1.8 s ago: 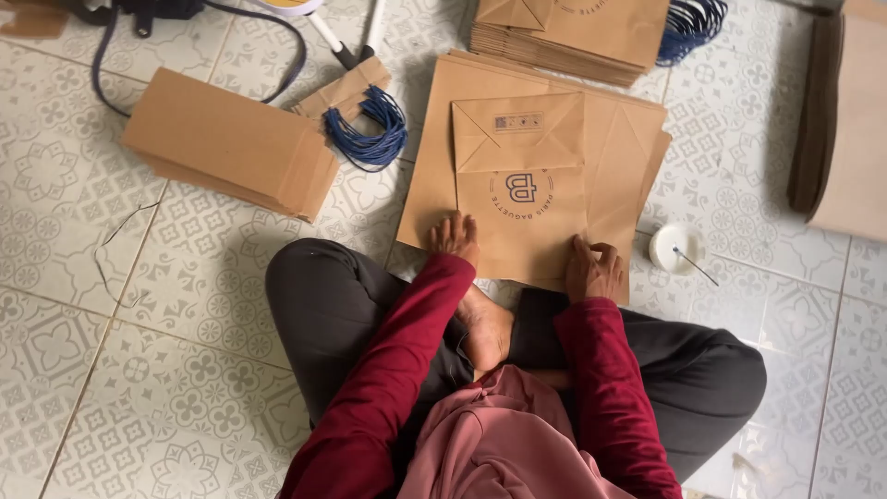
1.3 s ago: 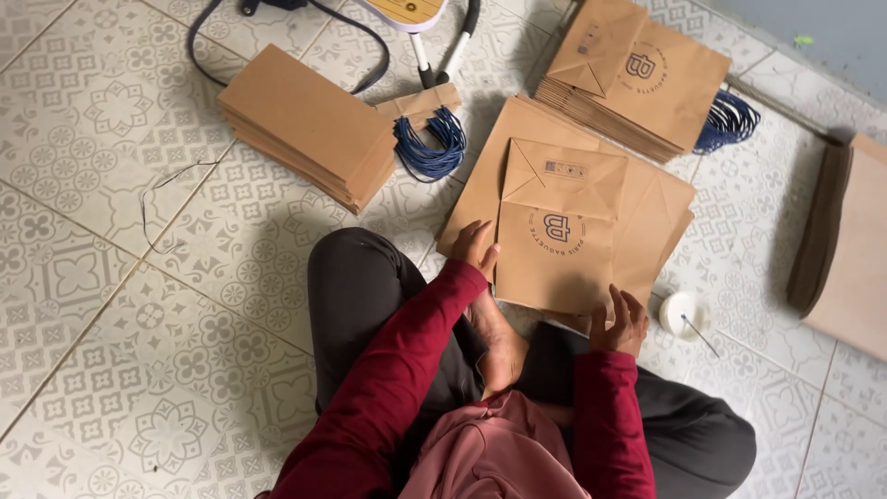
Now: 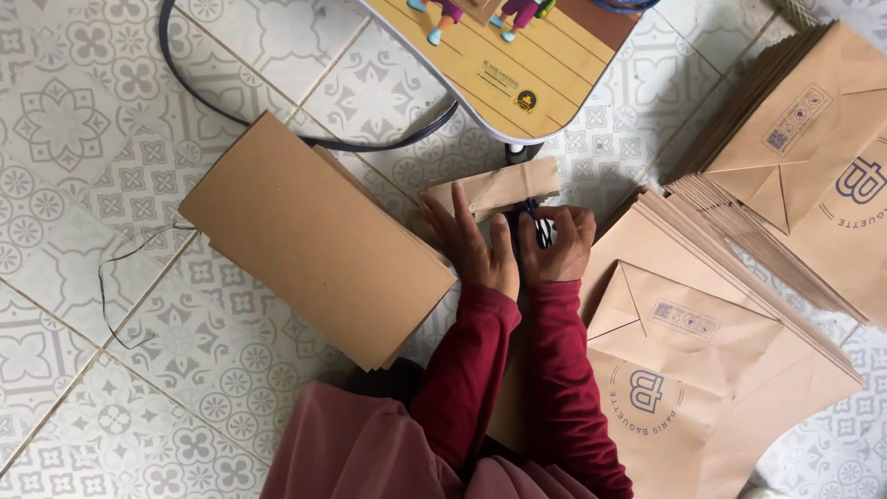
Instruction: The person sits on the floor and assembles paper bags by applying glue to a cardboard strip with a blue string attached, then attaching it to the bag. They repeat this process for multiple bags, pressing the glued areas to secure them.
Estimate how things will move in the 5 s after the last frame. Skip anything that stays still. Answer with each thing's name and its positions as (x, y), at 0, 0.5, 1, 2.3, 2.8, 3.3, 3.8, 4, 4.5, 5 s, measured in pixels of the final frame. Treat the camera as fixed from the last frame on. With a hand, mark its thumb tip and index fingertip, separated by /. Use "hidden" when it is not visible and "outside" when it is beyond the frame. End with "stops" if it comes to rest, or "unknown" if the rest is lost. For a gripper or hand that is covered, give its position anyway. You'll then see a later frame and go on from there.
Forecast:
paper strip with blue string handle: (496, 187) (531, 208) (651, 382) outside outside outside outside (659, 485) (654, 488) outside
paper strip with blue string handle: hidden hidden (650, 394) (633, 443) stops
thin glue applicator stick: outside outside outside outside outside (744, 498) outside (730, 498) (737, 498) outside
left hand: (498, 217)/(453, 186) (532, 248)/(498, 204) (593, 378)/(607, 351) outside outside outside outside outside/(649, 495) outside/(643, 494) outside
right hand: (525, 216)/(536, 216) (561, 242)/(561, 247) (653, 410)/(654, 409) outside outside outside outside outside outside outside

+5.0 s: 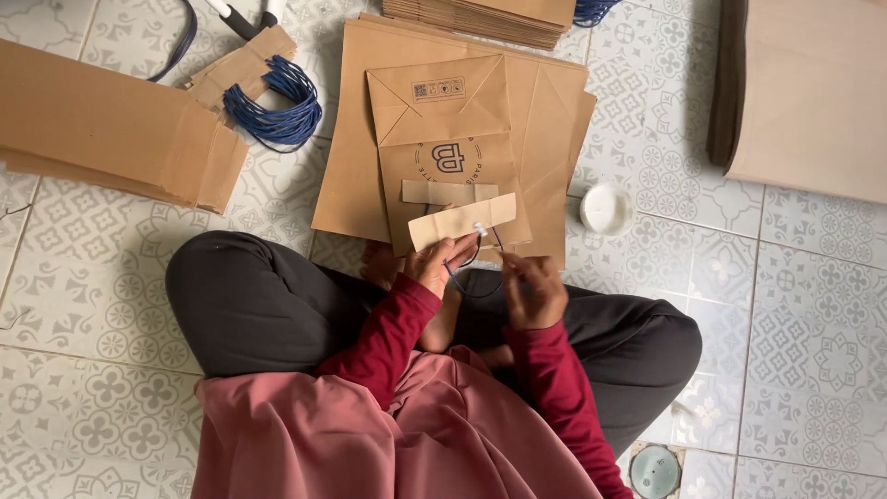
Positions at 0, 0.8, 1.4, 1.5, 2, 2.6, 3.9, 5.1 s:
thin glue applicator stick: (495, 245) (474, 245) (475, 242) (490, 237) (490, 235) (535, 229) (485, 245) (517, 240)
right hand: (507, 265)/(504, 257) (487, 262)/(481, 254) (490, 258)/(485, 252) (506, 253)/(501, 246) (504, 255)/(499, 246) (546, 246)/(543, 239) (505, 259)/(497, 254) (537, 252)/(530, 248)

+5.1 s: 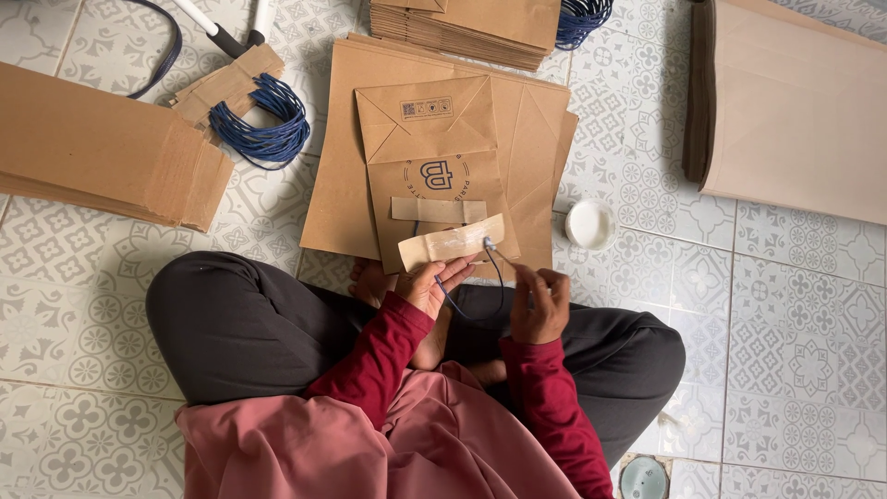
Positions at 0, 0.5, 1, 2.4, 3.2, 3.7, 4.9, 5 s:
paper strip with blue string handle: (452, 243) (452, 243) (452, 243) (466, 246) (470, 251) (475, 253) stops
thin glue applicator stick: (504, 259) (524, 253) (509, 259) (496, 264) (501, 257) (480, 261) (468, 263) (456, 267)
left hand: (444, 264)/(455, 258) (444, 263)/(457, 252) (441, 264)/(454, 253) (457, 278)/(459, 276) (463, 280)/(468, 257) (465, 282)/(466, 253) (466, 281)/(465, 259) (467, 284)/(464, 265)
right hand: (524, 271)/(517, 267) (545, 265)/(537, 263) (532, 268)/(524, 265) (519, 269)/(512, 268) (525, 267)/(517, 263) (502, 272)/(495, 267) (484, 277)/(482, 273) (474, 279)/(471, 277)

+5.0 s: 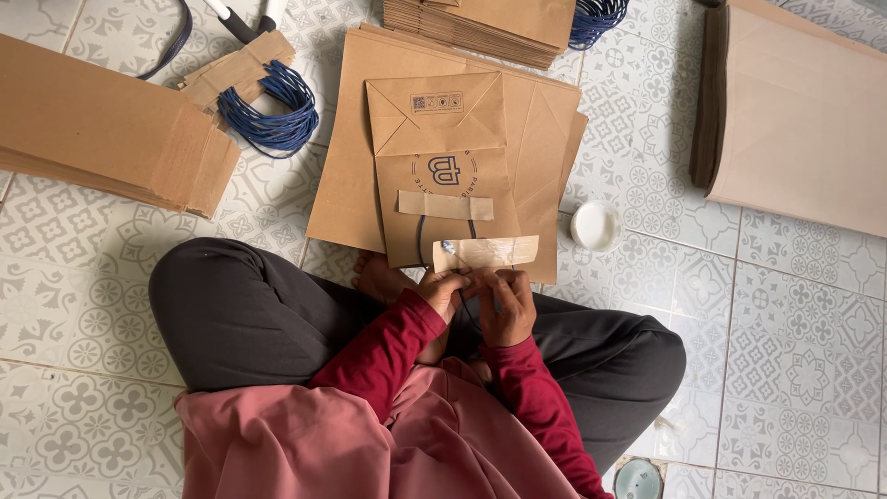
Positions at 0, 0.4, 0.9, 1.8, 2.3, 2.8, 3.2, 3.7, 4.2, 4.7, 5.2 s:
thin glue applicator stick: (464, 263) (485, 260) (483, 260) (464, 267) (485, 263) (489, 264) (466, 272) (473, 270) (508, 257) (486, 267) (480, 267)
left hand: (472, 281)/(470, 263) (476, 279)/(476, 259) (477, 280)/(481, 261) (479, 283)/(479, 262) (477, 281)/(481, 257) (475, 280)/(479, 259) (478, 285)/(480, 263) (481, 283)/(485, 256) (473, 276)/(474, 237) (469, 273)/(470, 253) (471, 270)/(472, 255)
right hand: (482, 276)/(479, 274) (504, 272)/(500, 268) (502, 273)/(496, 272) (488, 279)/(476, 273) (508, 274)/(500, 269) (513, 271)/(507, 269) (489, 277)/(480, 275) (496, 275)/(491, 274) (527, 269)/(520, 265) (510, 277)/(501, 274) (503, 276)/(495, 273)

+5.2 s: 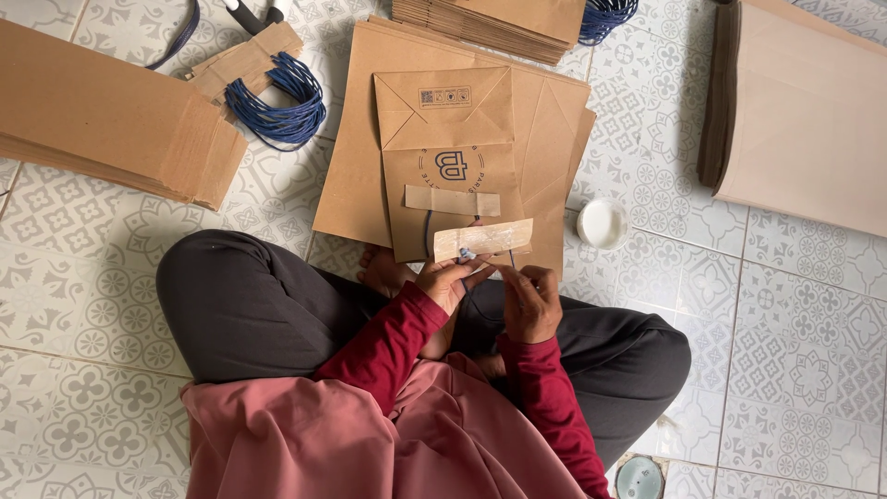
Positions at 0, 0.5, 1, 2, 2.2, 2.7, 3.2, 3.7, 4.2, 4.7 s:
paper strip with blue string handle: (482, 240) (483, 243) (481, 244) (496, 243) (591, 233) (563, 268) (438, 277) (470, 253) (461, 238) (463, 246)
thin glue applicator stick: (485, 262) (477, 255) (584, 243) (600, 249) stops
left hand: (476, 265)/(477, 250) (476, 273)/(475, 247) (474, 269)/(477, 239) (472, 316)/(482, 265) (452, 282)/(459, 255) (438, 264)/(445, 216) (442, 209)/(451, 199) (446, 207)/(451, 201) (447, 212)/(452, 204) (439, 236)/(448, 218)
right hand: (508, 271)/(501, 267) (498, 268)/(491, 267) (590, 260)/(589, 252) (493, 294)/(495, 291) (594, 277)/(597, 270) (536, 274)/(541, 271) (469, 297)/(472, 295) (498, 280)/(503, 278) (489, 267)/(497, 258) (492, 268)/(490, 263)

